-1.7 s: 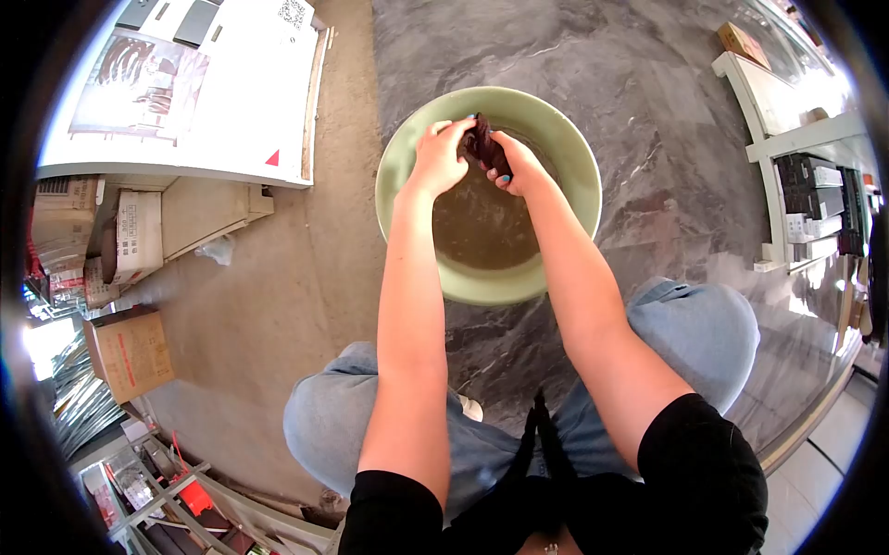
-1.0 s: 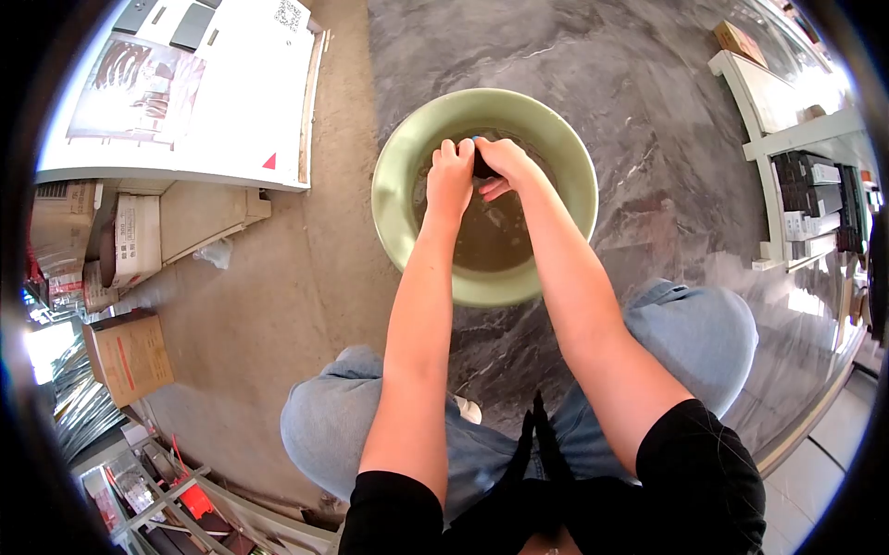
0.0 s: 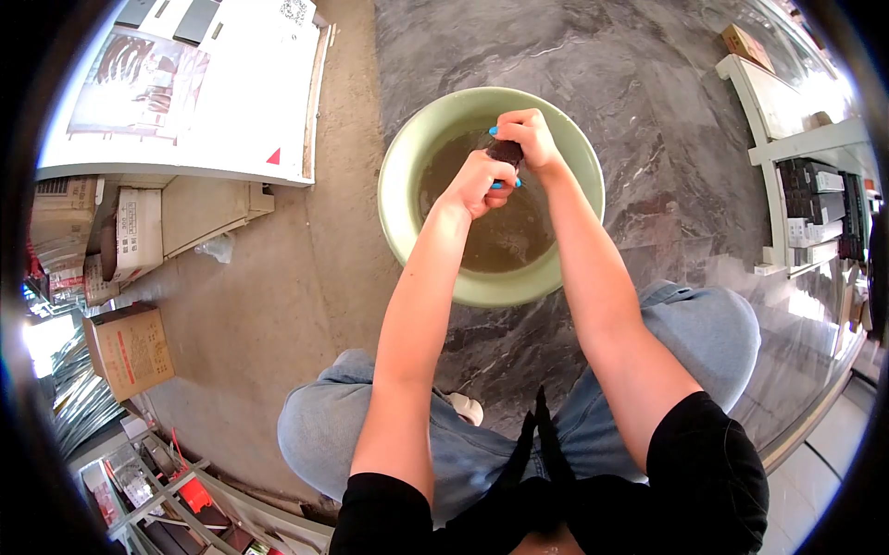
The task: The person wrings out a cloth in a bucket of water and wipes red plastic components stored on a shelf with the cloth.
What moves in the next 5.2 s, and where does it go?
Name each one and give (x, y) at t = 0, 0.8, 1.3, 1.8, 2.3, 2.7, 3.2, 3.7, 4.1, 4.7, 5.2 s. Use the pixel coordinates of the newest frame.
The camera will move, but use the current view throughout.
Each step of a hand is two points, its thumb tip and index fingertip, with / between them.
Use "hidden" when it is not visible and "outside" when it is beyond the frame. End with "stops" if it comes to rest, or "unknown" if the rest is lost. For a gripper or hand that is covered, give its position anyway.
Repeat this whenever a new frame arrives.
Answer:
dark brown cloth: (504, 153) (383, 160) hidden hidden hidden hidden hidden hidden (70, 407) (60, 380) hidden
left hand: (512, 180)/(507, 169) (384, 161)/(409, 184) unknown
right hand: (498, 133)/(506, 142) (410, 216)/(456, 137) unknown

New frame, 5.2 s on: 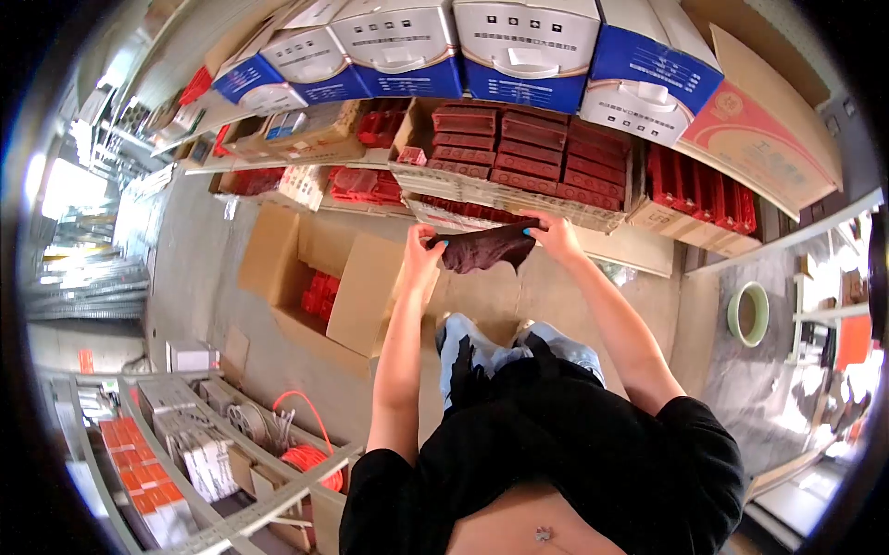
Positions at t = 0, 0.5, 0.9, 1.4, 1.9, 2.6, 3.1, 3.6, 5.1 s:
dark brown cloth: (485, 248) (507, 228) (509, 249) (524, 224) (508, 223) (542, 239) (544, 205) (552, 186) (556, 207)
long red plastic junction box: (525, 182) (525, 182) (525, 182) (525, 182) (525, 182) (525, 182) (525, 182) (523, 182) (543, 187)
left hand: (439, 239)/(435, 230) (469, 219)/(465, 213) (515, 217)/(519, 226) (517, 226)/(519, 208) (502, 202)/(499, 195) (531, 234)/(521, 214) (504, 182)/(502, 177) (497, 179)/(500, 170) (542, 211)/(529, 178)
right hand: (530, 229)/(525, 216) (542, 229)/(547, 227) (517, 231)/(522, 220) (541, 207)/(536, 198) (525, 223)/(536, 196) (552, 232)/(554, 227) (555, 202)/(559, 192) (561, 179)/(573, 173) (554, 204)/(565, 193)

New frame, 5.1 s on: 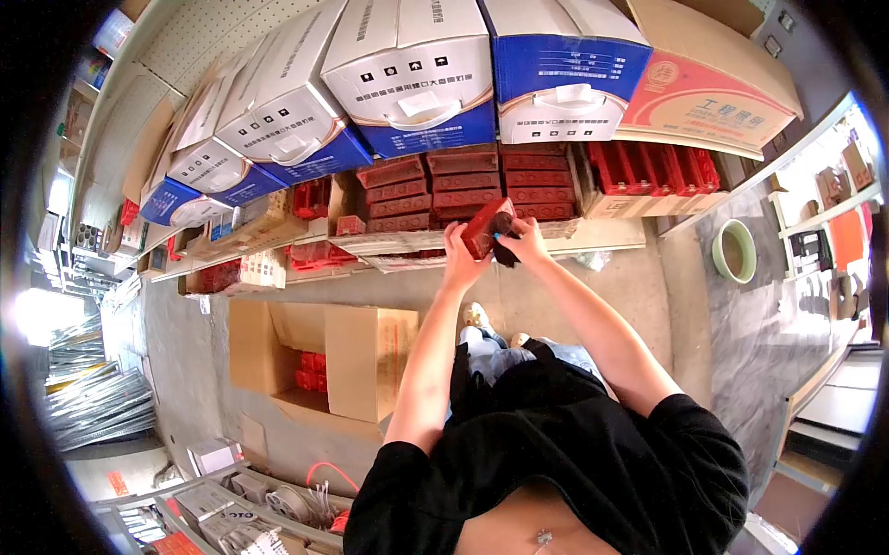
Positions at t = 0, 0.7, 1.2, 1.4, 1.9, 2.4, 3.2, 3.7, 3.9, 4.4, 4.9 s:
dark brown cloth: (504, 241) (461, 227) (462, 230) (459, 224) (476, 200) (468, 210) (482, 243) (482, 243) (482, 242) (493, 240) (471, 213)
long red plastic junction box: (485, 228) (483, 215) (484, 218) (479, 215) (462, 219) (447, 207) (453, 232) (463, 221) (458, 224) stops
left hand: (490, 253)/(466, 225) (467, 239)/(452, 214) (464, 241)/(457, 215) (462, 237)/(458, 215) (454, 237)/(444, 214) (425, 187)/(411, 174) (470, 214)/(475, 204) (468, 219)/(464, 202) (456, 242)/(454, 209) (445, 236)/(454, 204) (446, 238)/(448, 210)
right hand: (501, 241)/(510, 224) (470, 231)/(459, 217) (473, 233)/(461, 220) (468, 226)/(458, 215) (480, 205)/(466, 188) (453, 210)/(465, 193) (470, 230)/(477, 220) (479, 230)/(490, 224) (475, 227)/(486, 223) (492, 226)/(499, 224) (471, 222)/(476, 201)

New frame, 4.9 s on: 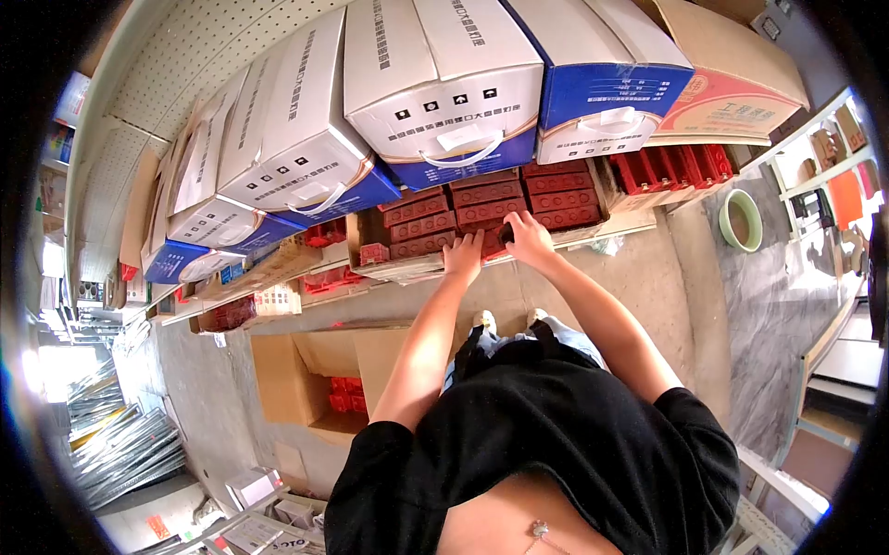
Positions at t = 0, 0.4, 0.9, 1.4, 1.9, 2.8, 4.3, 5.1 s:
dark brown cloth: (507, 234) (495, 235) (523, 248) (508, 230) (508, 243) (507, 274) (510, 272) (489, 250)
left hand: (481, 259)/(479, 230) (482, 262)/(478, 230) (480, 262)/(480, 225) (470, 267)/(460, 236) (467, 267)/(462, 237) (469, 268)/(463, 239) (469, 266)/(462, 237) (473, 276)/(458, 252)
right hand: (508, 244)/(510, 221) (499, 243)/(497, 227) (523, 254)/(523, 236) (510, 237)/(503, 219) (507, 254)/(506, 231) (503, 276)/(503, 260) (502, 265)/(502, 252) (489, 261)/(489, 237)

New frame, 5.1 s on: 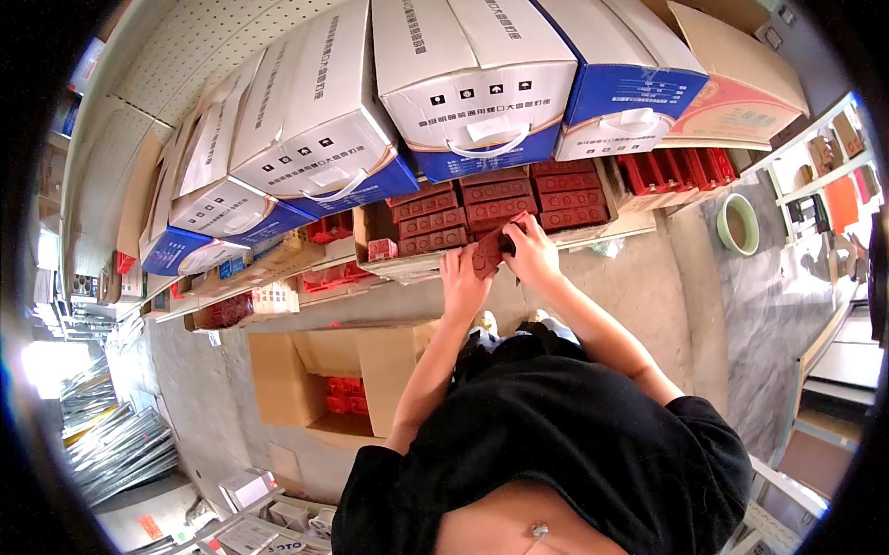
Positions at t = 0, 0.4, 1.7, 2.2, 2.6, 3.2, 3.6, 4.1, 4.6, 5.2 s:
dark brown cloth: (507, 244) (523, 251) (500, 243) (498, 235) (523, 250) (512, 261) (529, 254) (529, 240) (509, 239) (502, 256)
long red plastic junction box: (496, 243) (499, 229) (513, 231) (506, 230) (500, 213) (501, 216) (519, 227) (510, 233) (517, 227) (510, 223)
left hand: (490, 271)/(476, 246) (486, 258)/(471, 229) (500, 259)/(489, 232) (496, 257)/(486, 229) (483, 239)/(467, 216) (491, 244)/(474, 221) (501, 253)/(493, 225) (495, 254)/(483, 229) stops
right hand: (507, 255)/(507, 231) (521, 256)/(519, 236) (508, 250)/(506, 223) (510, 236)/(506, 221) (517, 241)/(520, 215) (517, 266)/(508, 248) (532, 253)/(523, 214) (525, 239)/(528, 216) (513, 249)/(510, 222) (513, 260)/(503, 248)

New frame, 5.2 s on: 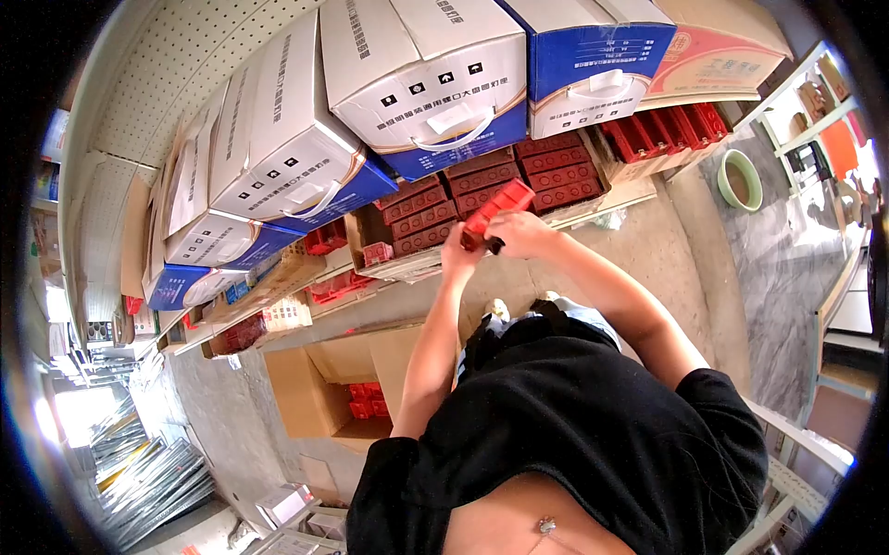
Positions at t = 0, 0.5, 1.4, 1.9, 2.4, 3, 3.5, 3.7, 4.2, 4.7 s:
dark brown cloth: (492, 244) (490, 227) (509, 232) (485, 223) (492, 223) (508, 218) (493, 233) (511, 220) (501, 235) (517, 251)
long red plastic junction box: (496, 210) (506, 203) (474, 188) (504, 200) (501, 206) (499, 222) (514, 208) (498, 229) (492, 220) (482, 210)
left hand: (485, 241)/(469, 224) (491, 241)/(474, 218) (471, 225)/(453, 210) (490, 240)/(478, 219) (491, 241)/(476, 221) (494, 244)/(484, 217) (496, 248)/(487, 224) (497, 250)/(487, 227) (492, 246)/(479, 224) (489, 248)/(486, 223)
right hand: (503, 247)/(491, 236) (499, 233)/(490, 212) (511, 237)/(508, 218) (494, 228)/(485, 208) (502, 232)/(487, 216) (507, 226)/(505, 198) (497, 237)/(492, 213) (509, 222)/(507, 201) (507, 243)/(498, 222) (504, 237)/(511, 221)

